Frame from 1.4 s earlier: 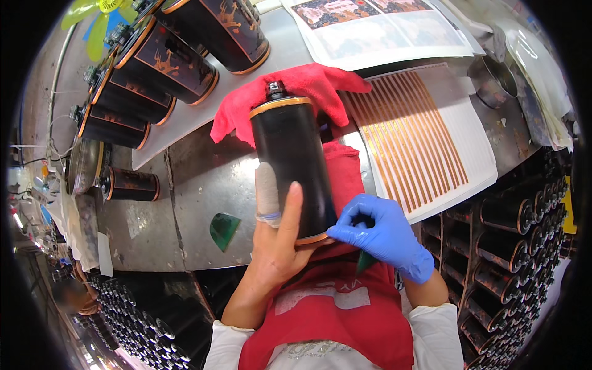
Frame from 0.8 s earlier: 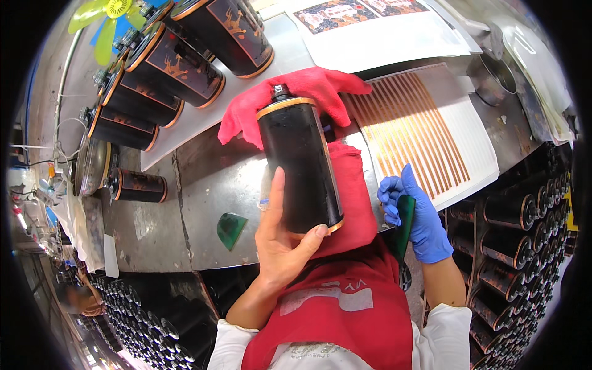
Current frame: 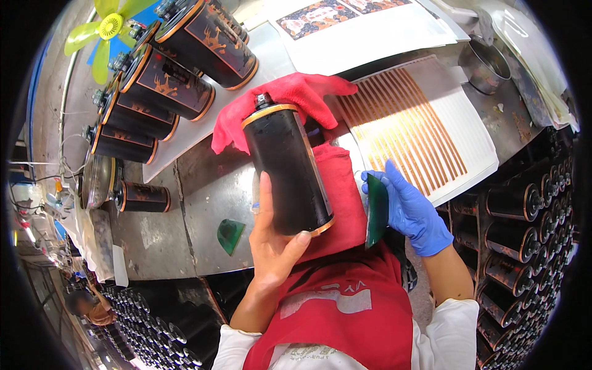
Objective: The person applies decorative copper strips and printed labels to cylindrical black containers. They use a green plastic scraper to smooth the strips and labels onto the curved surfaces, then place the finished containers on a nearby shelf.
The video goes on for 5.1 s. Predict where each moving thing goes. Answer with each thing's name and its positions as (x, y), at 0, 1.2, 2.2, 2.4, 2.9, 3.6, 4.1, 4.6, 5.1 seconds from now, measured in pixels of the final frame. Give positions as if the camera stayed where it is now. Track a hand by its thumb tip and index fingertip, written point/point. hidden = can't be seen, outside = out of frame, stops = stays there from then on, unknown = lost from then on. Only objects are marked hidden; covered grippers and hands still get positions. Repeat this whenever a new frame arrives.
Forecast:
green plastic scraper: (376, 210) (379, 200) (336, 245) (345, 243) (331, 248) (346, 241) (326, 243) (323, 246) (379, 164)
left hand: (310, 230)/(263, 173) (312, 231)/(263, 175) (318, 223)/(316, 174) (303, 230)/(276, 190) (311, 228)/(271, 180) (311, 227)/(278, 181) (314, 224)/(283, 173) (312, 229)/(262, 182) (313, 244)/(256, 190)
right hand: (387, 164)/(363, 177) (382, 190)/(375, 169) (332, 246)/(335, 221) (342, 235)/(346, 214) (328, 248)/(334, 220) (344, 233)/(349, 211) (327, 244)/(331, 220) (324, 247)/(327, 222) (370, 117)/(371, 132)

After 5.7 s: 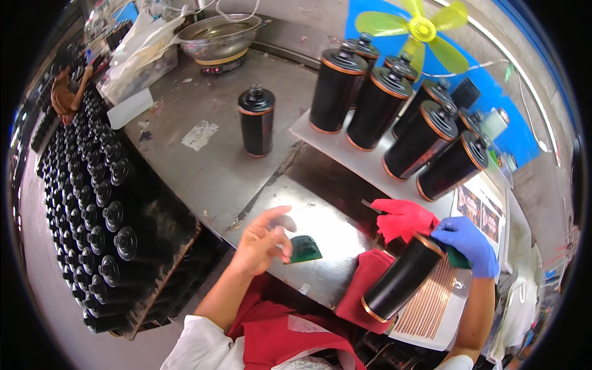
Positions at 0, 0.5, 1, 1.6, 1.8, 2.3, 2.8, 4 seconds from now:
black bottle with copper bands and label: (402, 277) (268, 173) (241, 171) (243, 162) stops
black bottle: hidden (128, 243) (152, 263) (412, 282) (411, 270) (398, 270) (407, 269) (412, 268)
green plastic scraper: (455, 256) (306, 200) (249, 189) (485, 267) (484, 253) (489, 246) (480, 291) (431, 291)
printed decorative label: (490, 222) (490, 222) (490, 222) (490, 222) (483, 220) (489, 224) (500, 247) (415, 273)
left hand: (280, 225)/(286, 208) (125, 241)/(112, 233) (152, 254)/(147, 253) (436, 252)/(427, 242) (433, 224)/(429, 209) (407, 281)/(395, 245) (399, 286)/(388, 228) (408, 241)/(406, 241)
right hand: (434, 237)/(437, 240) (275, 156)/(292, 155) (235, 153)/(244, 142) (495, 246)/(499, 250) (487, 234)/(491, 243) (501, 231)/(503, 233) (492, 261)/(496, 254) (430, 259)/(427, 259)

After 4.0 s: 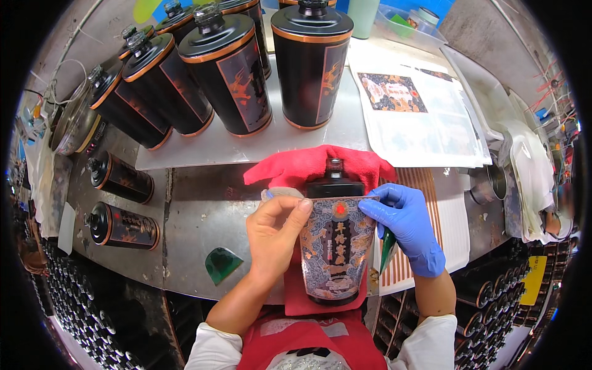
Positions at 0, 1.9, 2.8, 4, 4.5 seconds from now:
green plastic scraper: (387, 246) (349, 328) (370, 275) (355, 301) (374, 228)
rounded green plastic scraper: (222, 265) (222, 265) (222, 265) (249, 277) (299, 222)
left hand: (306, 205)/(307, 205) (334, 308)/(307, 253) (340, 253)/(300, 195) (252, 268)/(239, 248) (300, 205)/(291, 198)
right hand: (362, 206)/(362, 204) (334, 309)/(371, 241) (354, 233)/(370, 181) (350, 302)/(358, 293) (378, 211)/(382, 196)

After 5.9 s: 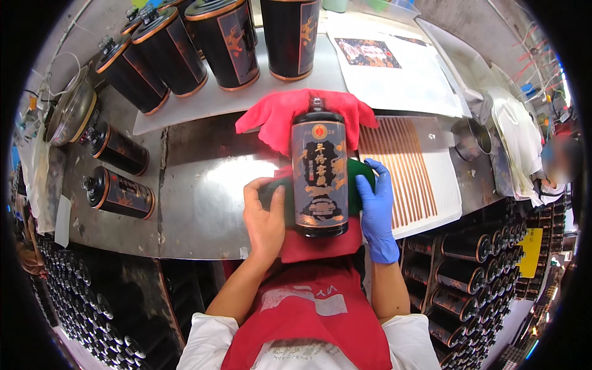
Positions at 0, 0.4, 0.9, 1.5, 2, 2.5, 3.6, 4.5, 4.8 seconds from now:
green plastic scraper: (359, 185) (336, 216) (349, 133) (328, 94) (308, 110) (308, 163) (434, 238) (434, 261) (444, 267)
rounded green plastic scraper: (280, 199) (292, 210) (297, 144) (286, 104) (288, 160) hidden (215, 231) stops
thin copper strip: (426, 166) (426, 166) (426, 166) (426, 166) (426, 166) (426, 166) (426, 166) (429, 187) (436, 196)
left hand: (276, 186)/(263, 176) (297, 235)/(309, 231) (291, 146)/(292, 134) (288, 114)/(287, 99) (289, 166)/(288, 152) (297, 223)/(304, 211) (295, 251)/(256, 186) (310, 230)/(291, 187) (310, 228)/(291, 183)
right hand: (360, 174)/(367, 160) (346, 227)/(353, 225) (352, 138)/(354, 120) (327, 105)/(319, 83) (312, 109)/(304, 97) (336, 181)/(315, 166) (442, 209)/(440, 216) (440, 227)/(443, 224) (449, 239)/(446, 231)

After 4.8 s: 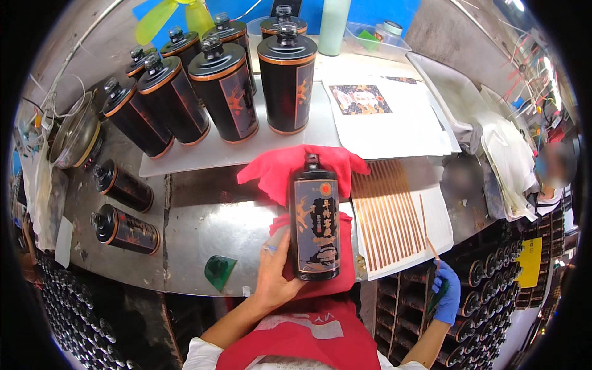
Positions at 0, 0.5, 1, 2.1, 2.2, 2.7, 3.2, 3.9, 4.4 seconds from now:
black bottle: (315, 220) (318, 221) (307, 211) (307, 211) (307, 211) (307, 211) (307, 211) (311, 223) (311, 226)
green plastic scraper: (438, 296) (458, 283) (477, 270) (429, 206) (429, 207) (431, 207) (425, 208) (402, 208) (393, 209)
printed decorative label: (317, 225) (321, 225) (312, 214) (312, 214) (312, 214) (312, 214) (312, 214) (310, 230) (293, 217)
thin copper strip: (426, 231) (435, 250) (403, 261) (350, 182) (351, 183) (350, 184) (351, 186) (330, 189) (322, 188)
left hand: (307, 269)/(289, 232) (313, 283)/(291, 241) (357, 279)/(359, 274) (292, 184)/(287, 183) (292, 184)/(288, 183) (290, 185)/(285, 183) (291, 182)/(283, 191) (319, 285)/(307, 240) (319, 283)/(319, 252)
right hand: (442, 270)/(438, 262) (460, 248)/(450, 255) (444, 256)/(446, 247) (414, 174)/(415, 178) (416, 175)/(418, 179) (420, 177)/(421, 180) (414, 179)/(415, 181) (377, 183)/(378, 186) (359, 183)/(360, 186)

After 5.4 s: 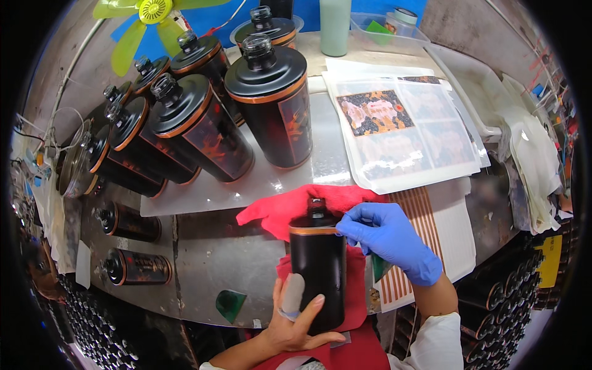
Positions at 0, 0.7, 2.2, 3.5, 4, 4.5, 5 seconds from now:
green plastic scraper: (380, 266) (388, 264) (360, 238) (360, 232) (351, 238) (345, 238) (351, 236)
printed decorative label: hidden (338, 274) (323, 271) (297, 249) (307, 256) (318, 265) (329, 273)
thin copper strip: (314, 230) (316, 231) (319, 218) (318, 219) (312, 221) stops
left hand: (344, 338)/(331, 302) (315, 329)/(298, 280) (327, 313)/(290, 270) (329, 318)/(325, 292) (340, 320)/(336, 289) (338, 321)/(326, 286) (338, 326)/(309, 285)
right hand: (338, 229)/(341, 232) (356, 225)/(357, 228) (360, 226)/(365, 204) (358, 221)/(362, 206) (351, 225)/(355, 207) (349, 225)/(353, 206) (354, 224)/(357, 207)

